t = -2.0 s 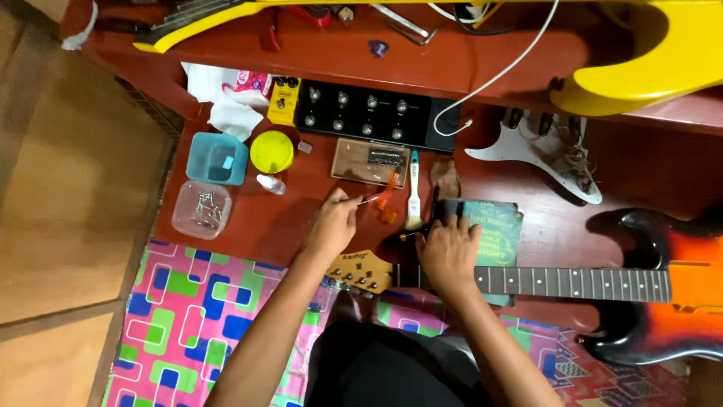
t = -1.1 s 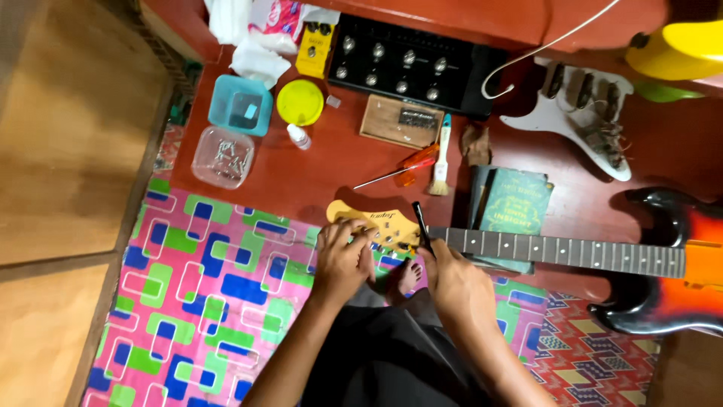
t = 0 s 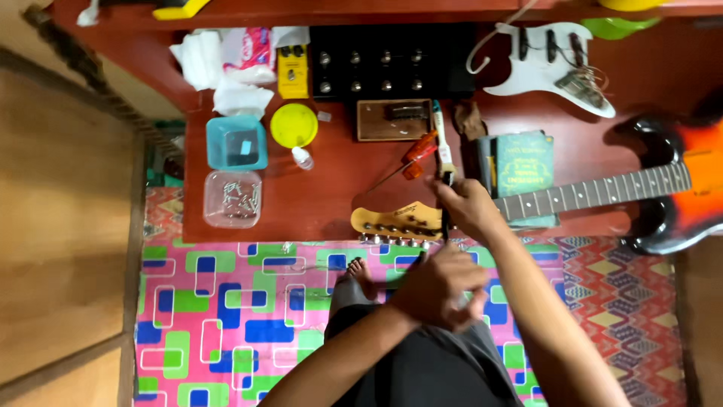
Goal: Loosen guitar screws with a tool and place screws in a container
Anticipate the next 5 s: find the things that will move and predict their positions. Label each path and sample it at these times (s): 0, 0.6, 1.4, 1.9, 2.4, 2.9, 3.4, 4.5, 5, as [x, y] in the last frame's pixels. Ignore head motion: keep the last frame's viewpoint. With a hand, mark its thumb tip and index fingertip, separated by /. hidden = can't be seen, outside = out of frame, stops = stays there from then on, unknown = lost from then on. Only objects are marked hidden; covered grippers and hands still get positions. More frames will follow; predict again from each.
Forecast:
black Y-shaped socket wrench: [445, 220] [462, 230] [462, 223] [454, 223] [447, 222] [419, 235] [426, 222] [437, 218] [457, 238]
left hand: [484, 297]/[474, 295] [428, 217]/[429, 203] [484, 265]/[494, 266] [425, 176]/[438, 148] [446, 261]/[431, 209] [424, 229]/[428, 230] [440, 224]/[431, 228] [444, 226]/[442, 217] [403, 212]/[418, 248]
right hand: [429, 187]/[438, 209] [452, 222]/[459, 232] [458, 196]/[463, 196] [430, 216]/[440, 212] [432, 194]/[445, 197] [434, 228]/[430, 235] [467, 240]/[449, 228] [431, 236]/[434, 232] [437, 240]/[434, 234]

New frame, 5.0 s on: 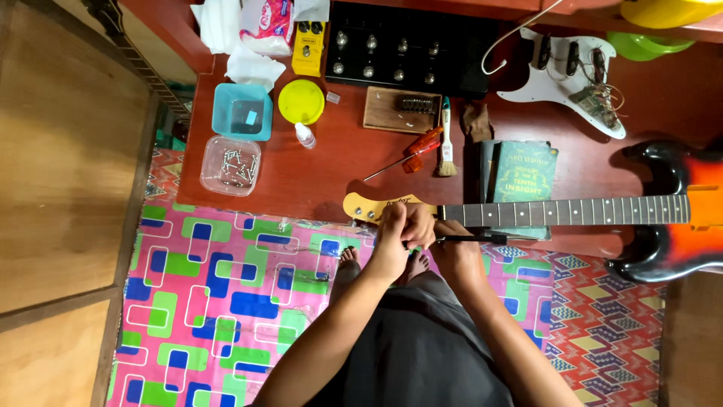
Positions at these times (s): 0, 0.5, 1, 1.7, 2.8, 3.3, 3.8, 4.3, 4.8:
black Y-shaped socket wrench: [450, 237] [444, 225] [442, 219] [429, 222] [435, 231] [428, 222] [421, 213] [414, 204] [386, 178]
left hand: [397, 202]/[408, 240] [367, 176]/[394, 216] [384, 183]/[397, 219] [475, 300]/[457, 290] [414, 187]/[411, 201] [437, 265]/[421, 226] [412, 222]/[412, 213] [416, 220]/[420, 213] [394, 197]/[399, 183]
right hand: [430, 238]/[428, 232] [414, 229]/[420, 226] [422, 245]/[422, 239] [440, 136]/[445, 155] [465, 235]/[444, 231] [392, 204]/[389, 197] [408, 231]/[402, 226] [425, 239]/[429, 225] [418, 235]/[416, 226]

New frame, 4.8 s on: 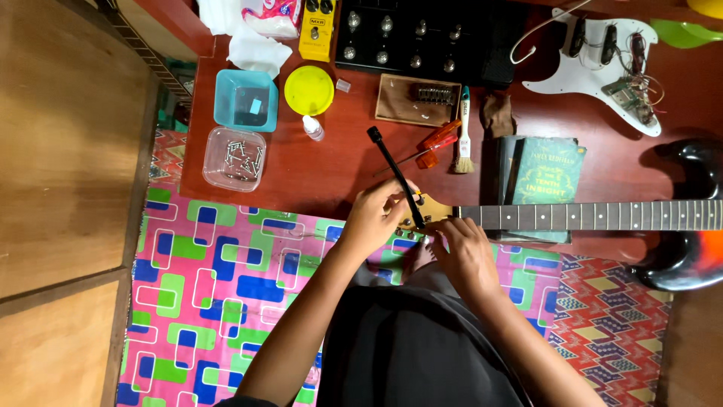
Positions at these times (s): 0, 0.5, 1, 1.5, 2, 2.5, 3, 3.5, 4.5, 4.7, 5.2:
black Y-shaped socket wrench: [401, 181] [399, 145] [405, 146] stops
left hand: [409, 201]/[415, 187] [396, 169]/[395, 161] [393, 163]/[396, 159] [394, 166]/[398, 159] [398, 166]/[399, 153] [420, 252]/[423, 249] [425, 265]/[433, 261] [416, 261]/[427, 261] [418, 249]/[420, 247] [420, 247]/[419, 250] [429, 237]/[437, 231]
right hand: [432, 239]/[430, 230] [430, 235]/[445, 221] [431, 242]/[436, 223] [432, 238]/[446, 221] [433, 236]/[441, 225] [431, 241]/[436, 229] [429, 243]/[437, 225] [428, 238]/[440, 231] [431, 245]/[442, 226] [433, 243]/[436, 224] [440, 241]/[438, 212]

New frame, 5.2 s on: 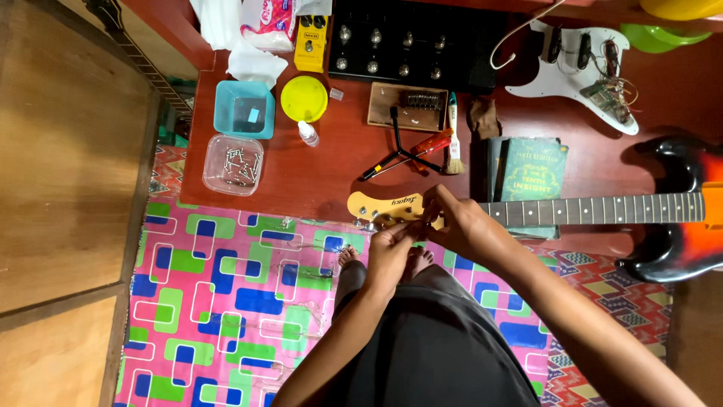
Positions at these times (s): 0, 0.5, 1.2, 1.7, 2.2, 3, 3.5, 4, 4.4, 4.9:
teal plastic container: [244, 110] [244, 110] [244, 110] [244, 110] [244, 110] [245, 111] [211, 107] [192, 187] [238, 176] [238, 162]
clear container of screws: [233, 165] [233, 165] [233, 165] [233, 165] [233, 165] [233, 167] [235, 165] [249, 138] [240, 108] [248, 109]
small chrome tuning peg: [418, 230] [428, 223] [267, 198] [195, 169] [196, 174] hidden hidden hidden hidden hidden
left hand: [419, 233]/[427, 227] [425, 223]/[424, 218] [270, 197]/[273, 196] [195, 171]/[198, 167] [191, 180]/[196, 173] [218, 99]/[220, 100] [178, 95]/[187, 91] [155, 174]/[167, 162] [205, 163]/[209, 169] [210, 153]/[215, 143]
right hand: [429, 235]/[426, 207] [429, 237]/[432, 217] [260, 201]/[267, 194] [242, 170]/[243, 171] [246, 174]/[246, 173] [239, 182]/[237, 176] [232, 186]/[231, 186] [247, 153]/[248, 158] [239, 116]/[237, 113] [251, 168]/[250, 174]

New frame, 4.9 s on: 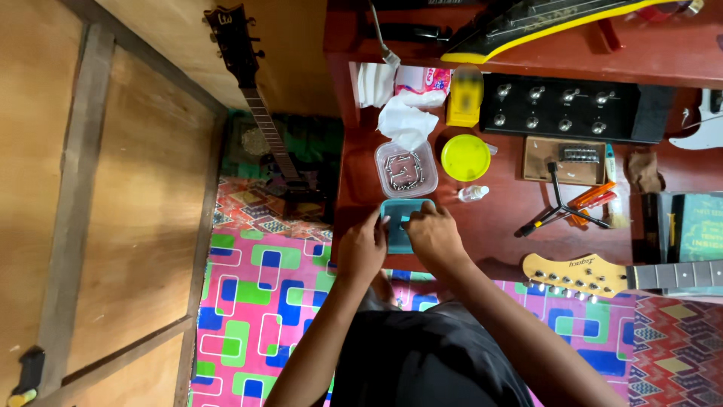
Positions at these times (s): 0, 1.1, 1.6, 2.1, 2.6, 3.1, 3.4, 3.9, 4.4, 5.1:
black Y-shaped socket wrench: [560, 207] [561, 203] [666, 260] [653, 285] [663, 302] [660, 289] [661, 284] [657, 303] [664, 312] [651, 301]
left hand: [390, 219]/[384, 206] [529, 225]/[530, 218] [654, 300]/[650, 280] [685, 260]/[706, 262] [630, 263]/[627, 274] outside/[722, 343] outside [631, 250]/[652, 251] [685, 364]/[652, 301] [638, 230]/[646, 236]
right hand: [414, 228]/[409, 233] [592, 225]/[589, 216] [678, 286]/[667, 294] [638, 299]/[632, 299] [704, 303]/[670, 296] [620, 258]/[624, 270] outside/[697, 372] [683, 316]/[651, 304] [626, 272]/[625, 265] [640, 297]/[633, 290]

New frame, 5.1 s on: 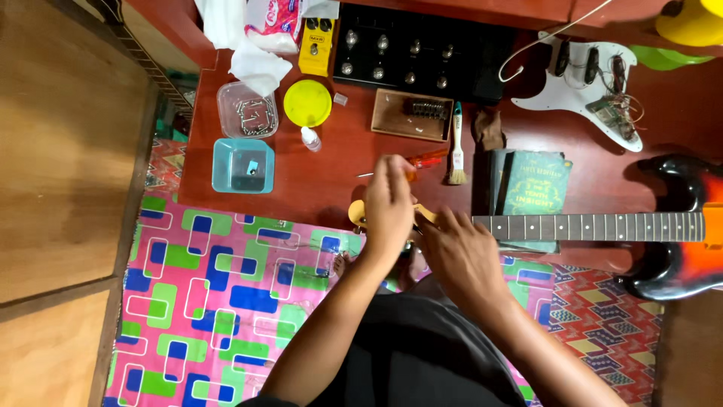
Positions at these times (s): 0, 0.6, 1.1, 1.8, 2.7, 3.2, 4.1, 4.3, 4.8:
black Y-shaped socket wrench: [424, 239] [411, 229] [393, 218] [352, 209] [399, 164] [387, 158] [364, 168] stops
left hand: [395, 162]/[412, 172] [469, 302]/[468, 289] [459, 217]/[472, 202] [388, 190]/[400, 164] [426, 144]/[427, 144] [422, 160]/[424, 154] [408, 254]/[414, 256] [411, 259]/[420, 262] [408, 262]/[416, 260]
right hand: [421, 237]/[424, 233] [373, 214]/[399, 211] [465, 250]/[462, 241] [415, 244]/[415, 237] [419, 249]/[429, 234] [416, 243]/[426, 233] [413, 252]/[414, 236] [410, 244]/[416, 236] [423, 247]/[415, 240]

